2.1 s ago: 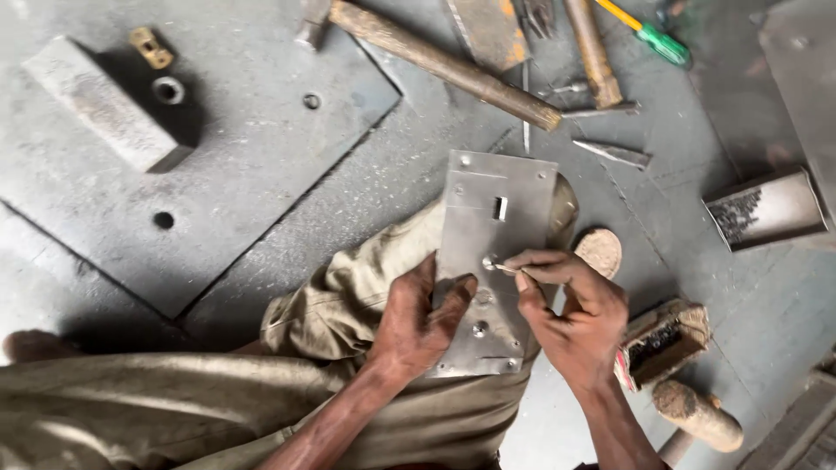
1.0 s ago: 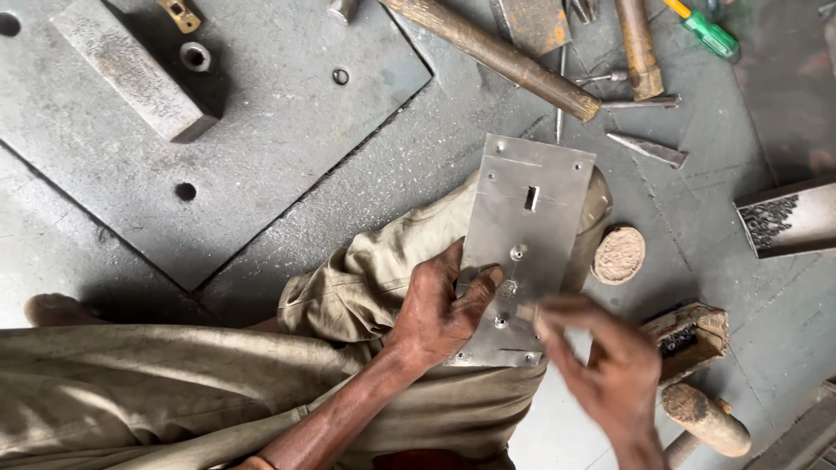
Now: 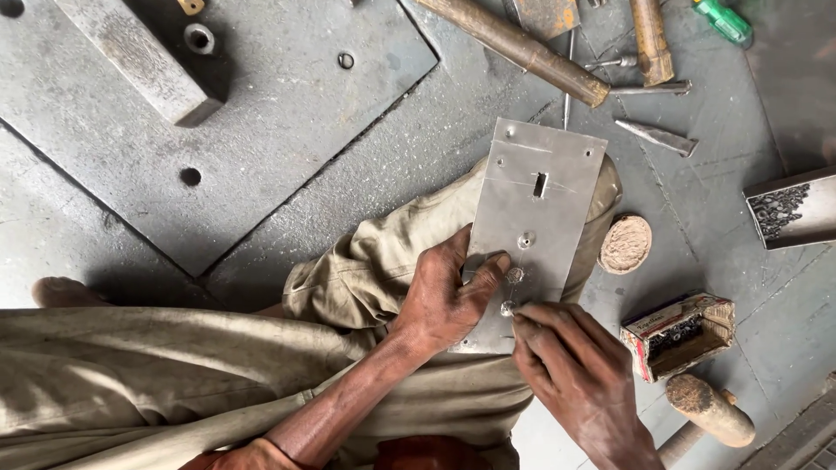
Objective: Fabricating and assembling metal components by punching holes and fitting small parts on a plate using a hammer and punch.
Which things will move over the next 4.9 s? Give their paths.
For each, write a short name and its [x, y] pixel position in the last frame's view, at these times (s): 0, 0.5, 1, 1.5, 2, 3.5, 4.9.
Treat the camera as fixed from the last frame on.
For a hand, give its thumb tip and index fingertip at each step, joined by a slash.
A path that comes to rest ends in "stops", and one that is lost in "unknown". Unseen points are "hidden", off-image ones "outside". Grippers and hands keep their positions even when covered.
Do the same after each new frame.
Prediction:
large rectangular steel plate with slot: [530, 236] [505, 246] [534, 254] [765, 229] [575, 80] outside outside
small tapered metal plate: hidden hidden hidden [499, 269] [357, 201] [129, 42] [96, 66]
left hand: [501, 261]/[498, 244] [477, 271]/[476, 240] [504, 280]/[511, 254] [484, 262]/[501, 253] [285, 225]/[314, 185] [79, 32]/[96, 12] [555, 51]/outside
right hand: [519, 336]/[525, 329] [625, 282]/[631, 271] [585, 317]/[581, 306] [762, 303]/[754, 298] [649, 141]/[643, 141] outside unknown

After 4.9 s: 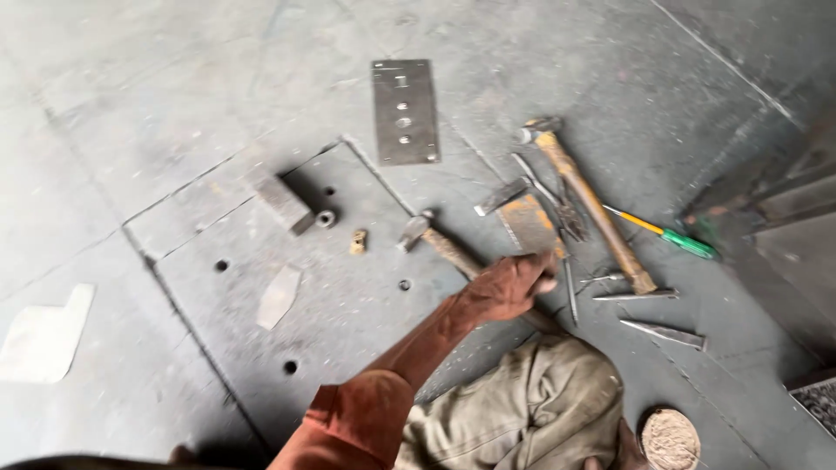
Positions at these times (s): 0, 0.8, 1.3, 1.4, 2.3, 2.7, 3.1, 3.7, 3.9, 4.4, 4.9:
ball-peen hammer with brown handle: [464, 264] [485, 261] [473, 249] [458, 254] [415, 287] [419, 283] [357, 276] [476, 358] [477, 324] stops
pointed steel punch: hidden [226, 285] [238, 279] [238, 280] [209, 325] [215, 315] [223, 327] [191, 359] [181, 370] stops
left hand: [541, 293]/[545, 265] [252, 288]/[251, 279] [258, 282]/[260, 280] [263, 283]/[261, 280] [226, 321]/[227, 310] [239, 317]/[227, 324] [239, 332]/[233, 327] [248, 326]/[218, 316] [277, 329]/[242, 306] [258, 323]/[277, 289] [257, 304]/[269, 295]

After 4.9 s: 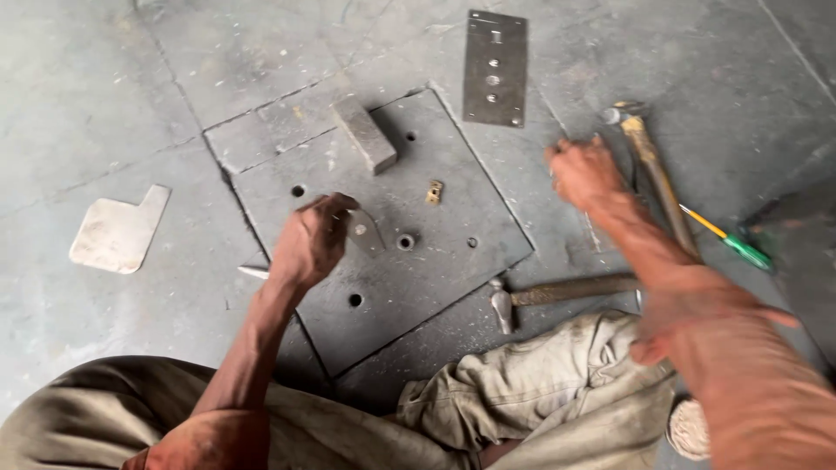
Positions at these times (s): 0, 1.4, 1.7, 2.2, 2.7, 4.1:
small tapered metal plate: [362, 230] [318, 249] stops
ball-peen hammer with brown handle: [581, 289] [564, 208] [526, 234] [563, 228] [501, 252] [472, 311]
flat steel chisel: hidden [346, 170] [350, 179] [358, 181] [331, 191] [349, 182]
left hand: [343, 215]/[353, 208] [361, 188]/[354, 174] [369, 190]/[350, 192] [370, 191]/[355, 190] [352, 194]/[339, 182] [364, 194]/[352, 186]
right hand: [562, 173]/[553, 153] [481, 244]/[482, 228] [506, 291]/[522, 288] [553, 320]/[563, 305] [498, 298]/[519, 283] [462, 340]/[467, 336]

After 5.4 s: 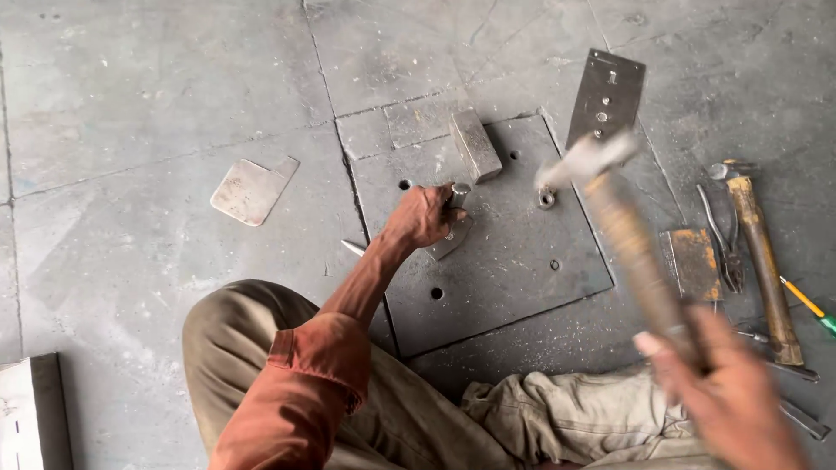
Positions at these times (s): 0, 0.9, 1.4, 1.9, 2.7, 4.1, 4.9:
ball-peen hammer with brown handle: [647, 268] [718, 196] [592, 341] [602, 334] [559, 350] [604, 291] [583, 291]
flat steel chisel: [457, 196] [454, 196] [449, 210] [450, 195] [426, 214] [478, 200] [473, 212]
left hand: [461, 212]/[448, 206] [457, 203]/[447, 214] [455, 216]/[449, 204] [458, 210]/[441, 202] [426, 223]/[432, 211] [478, 216]/[469, 207] [470, 213]/[472, 209]
right hand: [640, 353]/[654, 340] [649, 280]/[656, 280] [594, 368]/[608, 348] [593, 363]/[612, 362] [573, 379]/[584, 353] [593, 326]/[605, 335] [583, 332]/[609, 307]

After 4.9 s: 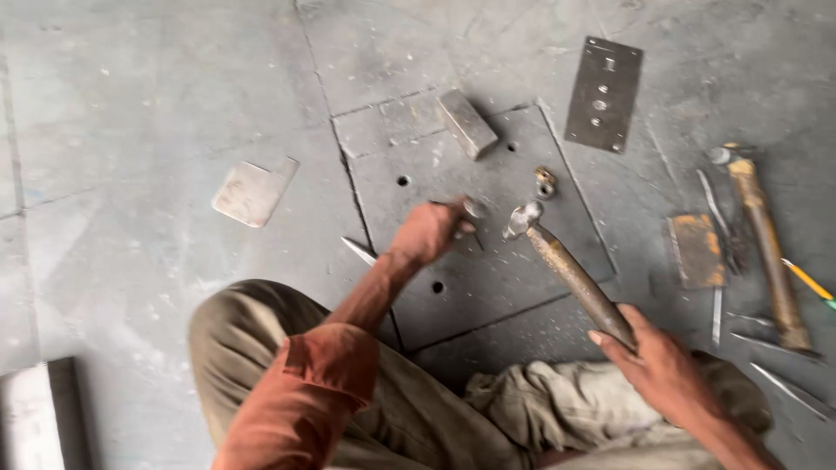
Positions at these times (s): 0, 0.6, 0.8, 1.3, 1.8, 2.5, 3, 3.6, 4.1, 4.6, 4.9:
ball-peen hammer with brown handle: [584, 290] [749, 225] [756, 292] [604, 332] [602, 333] [774, 341] [635, 300] [562, 297] [599, 339] [558, 291] [602, 342]
flat steel chisel: [470, 210] [455, 198] [467, 203] [417, 196] [482, 200] [481, 206] [468, 192] [443, 219] [437, 205] [459, 225] [444, 194]
left hand: [467, 212]/[470, 207] [461, 210]/[449, 205] [464, 214]/[454, 206] [430, 200]/[417, 201] [483, 209]/[474, 203] [475, 218]/[471, 200] [469, 207]/[456, 202] [452, 224]/[447, 211] [449, 215]/[433, 217] [453, 233]/[447, 225] [453, 210]/[438, 203]
right hand: [584, 333]/[610, 306] [723, 347]/[723, 348] [645, 306]/[658, 312] [595, 368]/[608, 363] [595, 368]/[607, 370] [620, 338]/[627, 331] [623, 343]/[638, 343] [571, 339]/[591, 318] [605, 378]/[618, 372] [575, 331]/[598, 318] [597, 379]/[606, 373]

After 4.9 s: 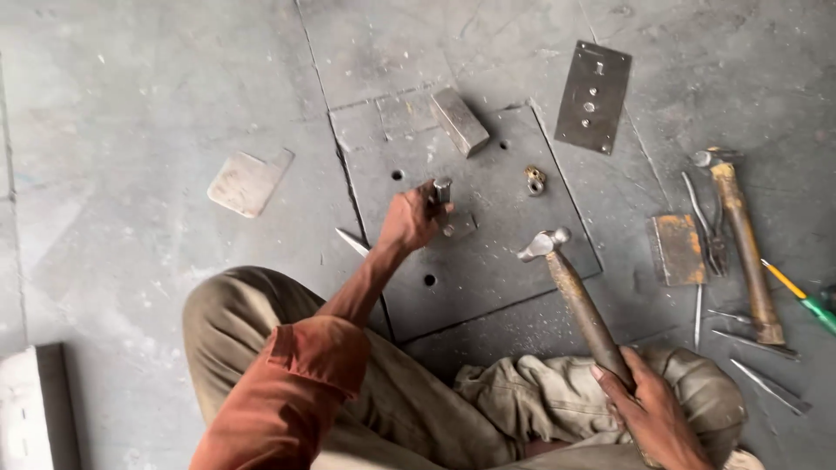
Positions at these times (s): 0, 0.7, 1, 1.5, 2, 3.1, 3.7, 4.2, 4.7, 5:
small tapered metal plate: [456, 227] [456, 227] [456, 227] [456, 227] [456, 227] [456, 227] [418, 169] [412, 181] stops
ball-peen hammer with brown handle: [594, 333] [695, 200] [592, 342] [588, 329] [682, 230] [570, 361] hidden hidden hidden [596, 304]
pointed steel punch: [354, 243] [354, 243] [354, 243] [354, 243] [354, 243] [354, 243] [354, 243] [369, 190] [384, 134] [413, 161]
flat steel chisel: [440, 192] [457, 193] [437, 192] [456, 194] [461, 200] [377, 116] [316, 106] [333, 222] stops
left hand: [449, 207]/[434, 201] [452, 211]/[444, 206] [449, 203]/[432, 195] [461, 209]/[442, 205] [456, 216]/[445, 204] [396, 113]/[395, 121] [328, 108]/[321, 104] [335, 167]/[328, 166] [418, 140]/[418, 129] [427, 158]/[425, 156]
right hand: [590, 369]/[599, 364] [582, 282]/[596, 284] [589, 369]/[602, 356] [582, 365]/[595, 365] [598, 294]/[600, 302] [568, 327]/[568, 309] [428, 197]/[433, 168] [371, 165]/[367, 111] unknown

